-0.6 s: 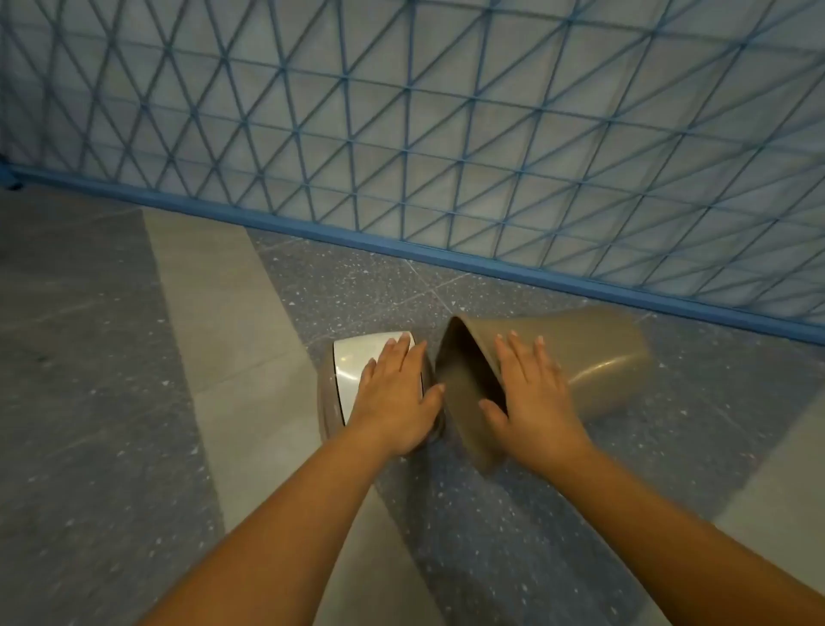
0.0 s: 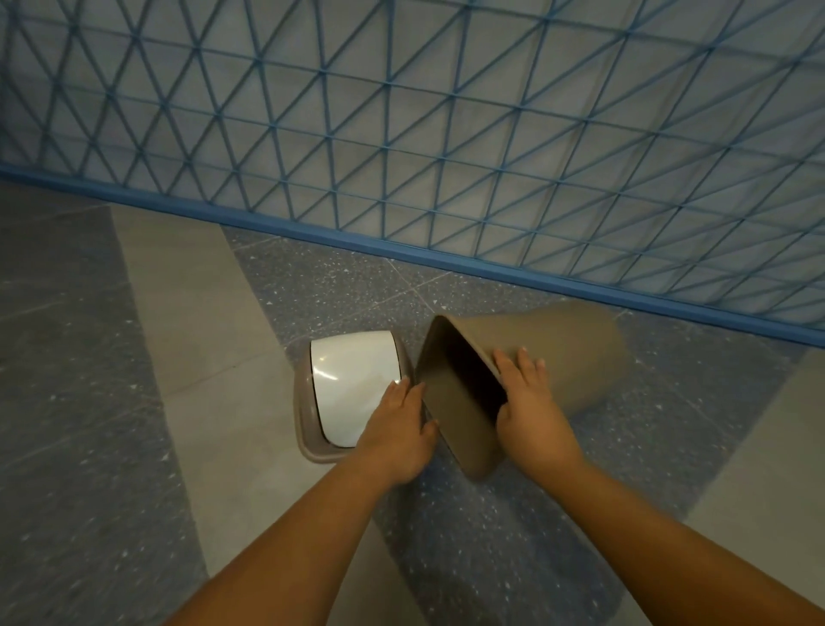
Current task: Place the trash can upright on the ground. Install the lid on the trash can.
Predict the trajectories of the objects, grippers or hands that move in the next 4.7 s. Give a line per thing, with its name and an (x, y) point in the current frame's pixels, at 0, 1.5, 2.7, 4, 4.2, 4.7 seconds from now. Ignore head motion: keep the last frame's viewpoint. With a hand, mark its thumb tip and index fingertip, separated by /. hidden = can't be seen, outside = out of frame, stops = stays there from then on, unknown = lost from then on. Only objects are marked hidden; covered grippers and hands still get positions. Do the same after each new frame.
brown plastic trash can body: (531, 374) (548, 360) (520, 415) stops
brown lid with white swing flap: (351, 391) (351, 391) (352, 389) (322, 353) (325, 272) (568, 256)
left hand: (440, 414)/(425, 375) (487, 344)/(493, 316) (318, 401)/(318, 384) (281, 375)/(275, 371) (262, 292)/(263, 278) (505, 280)/(488, 230)
right hand: (508, 400)/(498, 344) (630, 385)/(617, 352) (387, 419)/(404, 376) (338, 390)/(392, 330) (340, 325)/(409, 253) (630, 302)/(669, 238)

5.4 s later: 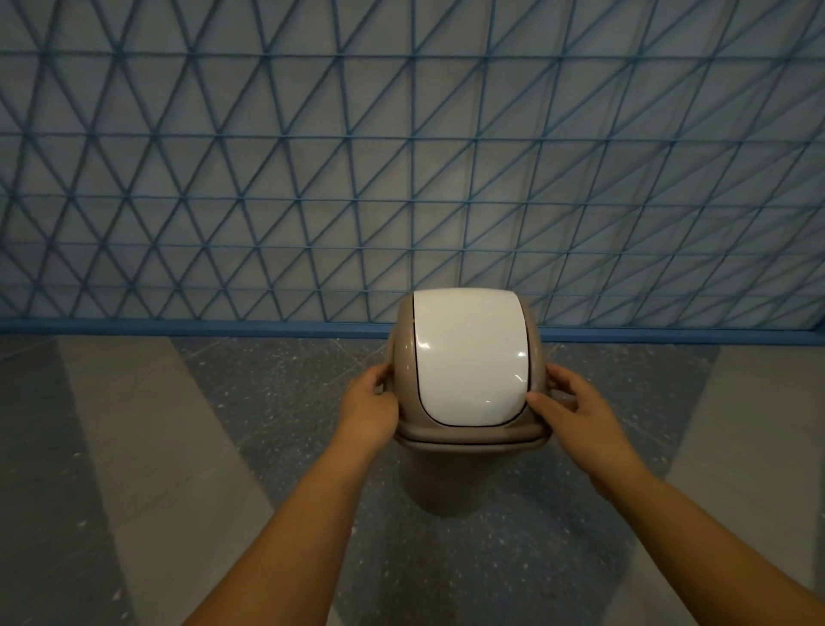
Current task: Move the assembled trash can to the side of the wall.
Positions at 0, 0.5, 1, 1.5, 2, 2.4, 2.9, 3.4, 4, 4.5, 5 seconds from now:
brown plastic trash can body: (455, 472) (455, 472) (455, 472) (455, 472) (455, 472) (455, 472) (455, 472) (373, 422) (348, 369) stops
brown lid with white swing flap: (468, 363) (468, 370) (469, 373) (469, 377) (466, 379) (468, 378) (458, 374) (379, 337) (351, 289) stops
left hand: (391, 388)/(391, 359) (391, 414)/(398, 412) (387, 417)/(399, 410) (398, 345)/(399, 360) (397, 350)/(399, 357) (384, 382)/(395, 381) (383, 418)/(390, 408) (312, 388)/(318, 373) (293, 327)/(298, 324) (295, 321)/(300, 320) (297, 316)/(303, 315)
right hand: (527, 393)/(540, 359) (549, 417)/(543, 405) (546, 422)/(537, 419) (525, 349)/(519, 360) (526, 352)/(518, 359) (534, 365)/(521, 372) (532, 425)/(537, 397) (450, 375)/(456, 354) (409, 325)/(419, 311) (406, 321)/(416, 307) (404, 328)/(418, 314)

